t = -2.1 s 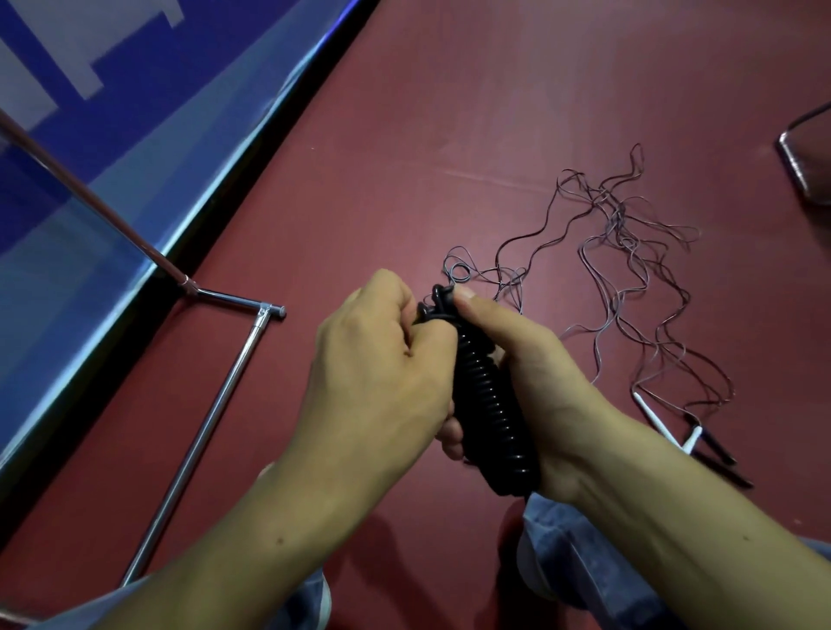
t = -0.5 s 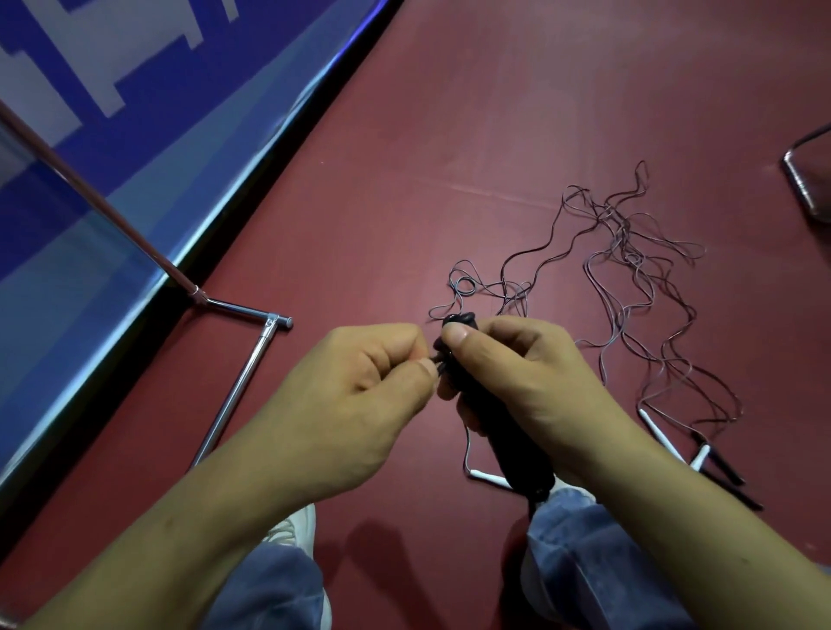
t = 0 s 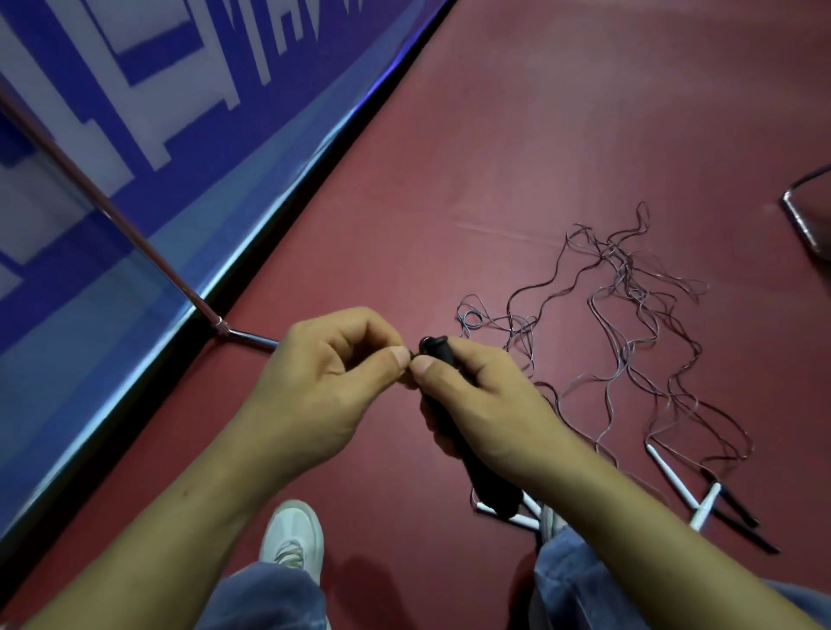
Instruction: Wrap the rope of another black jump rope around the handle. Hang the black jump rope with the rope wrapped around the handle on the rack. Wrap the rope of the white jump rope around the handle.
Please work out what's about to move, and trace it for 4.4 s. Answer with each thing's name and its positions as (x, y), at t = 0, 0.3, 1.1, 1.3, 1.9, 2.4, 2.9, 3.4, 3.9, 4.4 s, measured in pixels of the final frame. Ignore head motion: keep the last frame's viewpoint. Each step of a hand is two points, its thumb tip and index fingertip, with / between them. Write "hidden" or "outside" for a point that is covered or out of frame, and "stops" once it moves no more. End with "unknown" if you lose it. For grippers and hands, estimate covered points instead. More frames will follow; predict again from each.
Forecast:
black jump rope wrapped around its handles: (475, 448) (369, 488) hidden hidden hidden hidden hidden hidden hidden hidden
white-handled jump rope with grey cord: (522, 514) (522, 514) (522, 514) hidden hidden hidden hidden (492, 507) (497, 496) (484, 468)
left hand: (410, 353)/(408, 368) (273, 281)/(285, 308) unknown
right hand: (409, 361)/(409, 389) (304, 319)/(312, 383) unknown

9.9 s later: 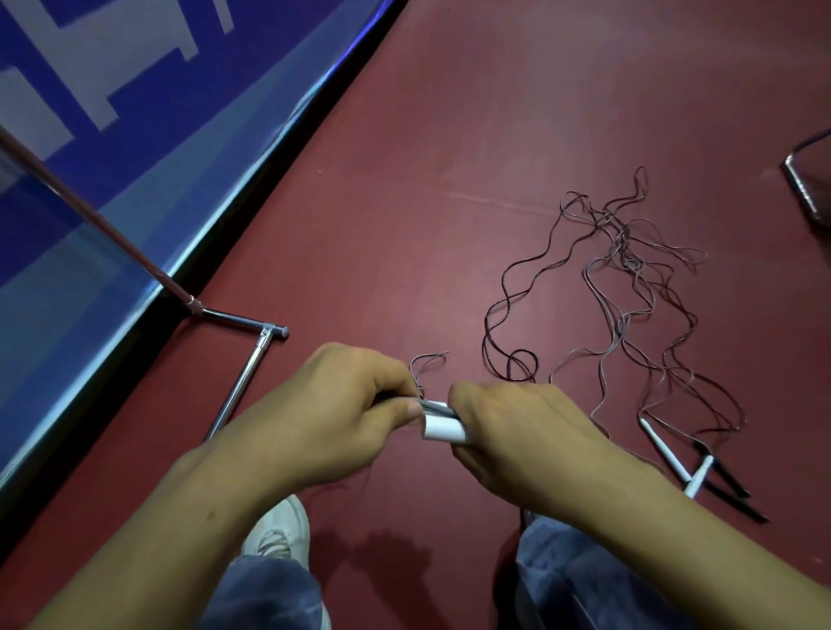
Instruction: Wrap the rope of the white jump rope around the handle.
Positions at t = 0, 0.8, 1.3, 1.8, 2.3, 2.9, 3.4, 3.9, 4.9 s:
white-handled jump rope with grey cord: (445, 423) (461, 393) (427, 454) (422, 473) (414, 479) (450, 398) (450, 379) (462, 369) (483, 367)
left hand: (421, 399)/(417, 412) (402, 385)/(396, 401) (391, 407)/(386, 415) (404, 416)/(385, 436) (379, 428)/(376, 432) (448, 407)/(424, 440) (439, 395)/(454, 424) (450, 391)/(462, 426) (428, 385)/(416, 400)
right hand: (445, 432)/(468, 420) (456, 417)/(476, 397) (426, 453)/(439, 436) (440, 496)/(463, 491) (432, 461)/(421, 443) (466, 403)/(469, 391) (458, 392)/(471, 380) (439, 396)/(460, 381) (437, 401)/(478, 403)

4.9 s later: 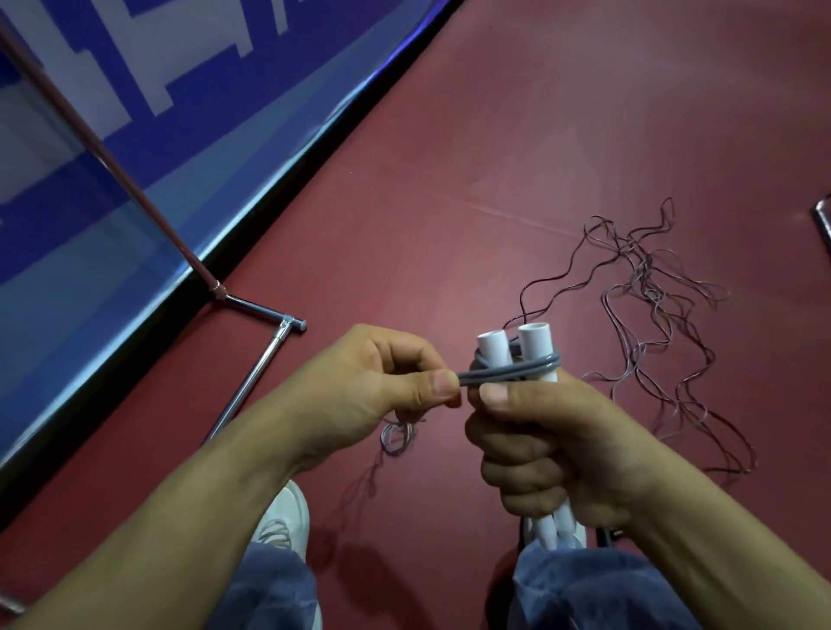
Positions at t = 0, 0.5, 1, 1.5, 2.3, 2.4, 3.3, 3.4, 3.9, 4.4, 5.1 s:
white-handled jump rope with grey cord: (525, 377) (520, 383) (463, 476) (442, 481) (525, 370) (530, 364) (530, 370) (529, 374) (530, 380) (546, 374) (478, 420)
left hand: (466, 389)/(454, 402) (475, 386)/(469, 382) (442, 451)/(454, 439) (421, 437)/(427, 435) (439, 420)/(440, 440) (447, 405)/(452, 418) (457, 378)/(472, 389) (465, 380)/(471, 396) (459, 385)/(453, 322) (485, 409)/(478, 391) (437, 384)/(460, 370)
right hand: (482, 404)/(517, 411) (479, 410)/(516, 436) (430, 527)/(471, 518) (454, 480)/(470, 465) (476, 376)/(486, 383) (480, 370)/(496, 388) (488, 397)/(456, 317) (489, 408)/(447, 327) (483, 405)/(534, 435) (505, 402)/(432, 368) (457, 477)/(453, 445)

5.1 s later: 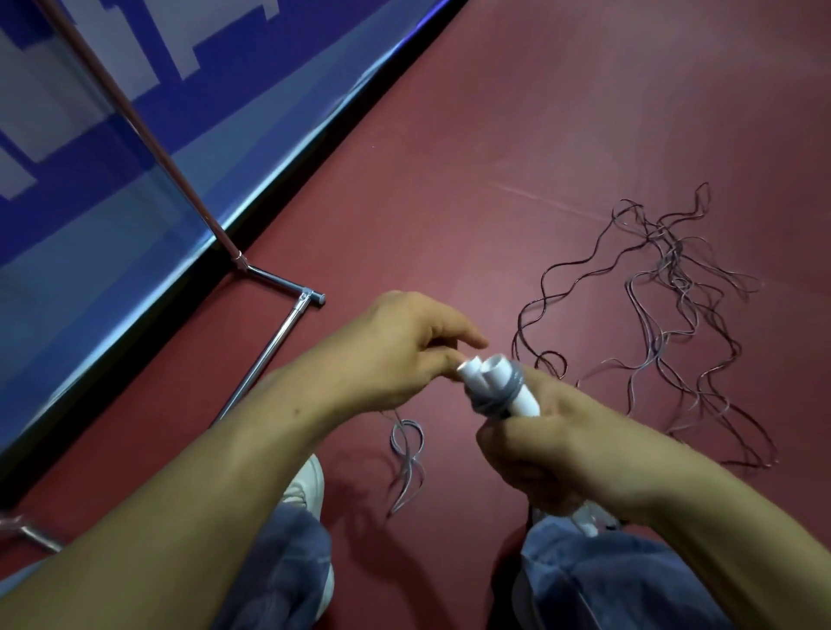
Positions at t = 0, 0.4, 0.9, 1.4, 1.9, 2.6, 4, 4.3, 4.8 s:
white-handled jump rope with grey cord: (505, 392) (449, 479) (481, 422) (511, 376) (512, 370) (533, 349) (534, 344) (541, 353) (544, 361)
left hand: (463, 356)/(487, 343) (461, 409)/(458, 416) (469, 408)/(456, 410) (511, 384)/(464, 420) (503, 408)/(497, 418) (533, 365)/(492, 384) (510, 343)/(533, 286) (517, 336)/(535, 275) (512, 337)/(489, 347)
right hand: (483, 446)/(482, 414) (466, 481)/(474, 455) (489, 432)/(493, 433) (492, 387)/(534, 405) (511, 382)/(530, 383) (506, 368)/(536, 388) (543, 311)/(528, 381) (558, 304)/(529, 367) (553, 293)/(501, 316)

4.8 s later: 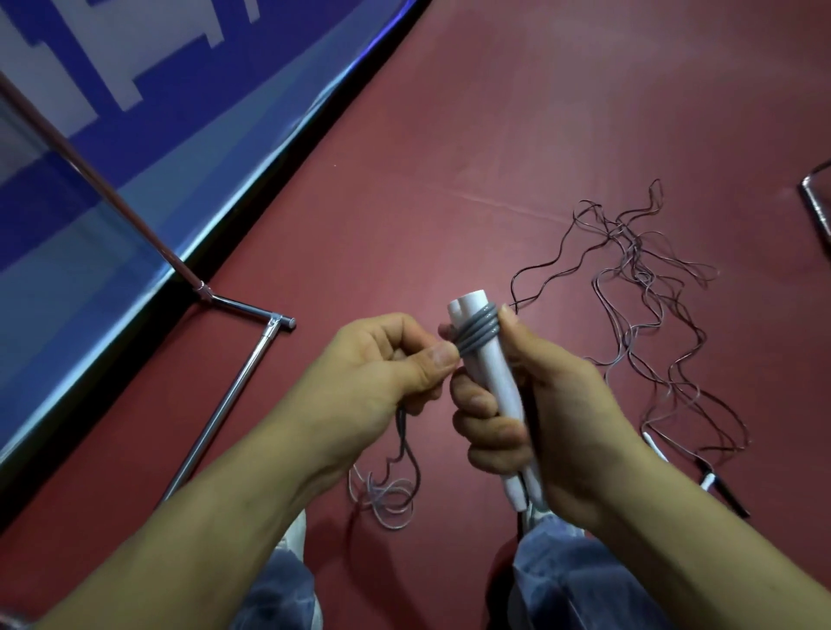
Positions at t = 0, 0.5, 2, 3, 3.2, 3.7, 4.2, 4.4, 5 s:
white-handled jump rope with grey cord: (493, 377) (490, 370) (481, 377) (491, 318) (500, 312) (470, 390) (412, 572) (424, 549) (443, 484)
left hand: (460, 355)/(438, 367) (458, 341)/(476, 312) (450, 339)/(472, 313) (416, 353)/(433, 361) (403, 325)/(438, 359) (420, 393)/(418, 400) (418, 470)/(379, 476) (410, 454)/(388, 462) (411, 437)/(432, 443)
right hand: (495, 307)/(450, 333) (479, 310)/(458, 371) (477, 295)/(430, 396) (440, 336)/(485, 360) (460, 337)/(487, 347) (448, 453)/(436, 445) (425, 600)/(452, 576) (444, 571)/(450, 538) (469, 489)/(468, 481)

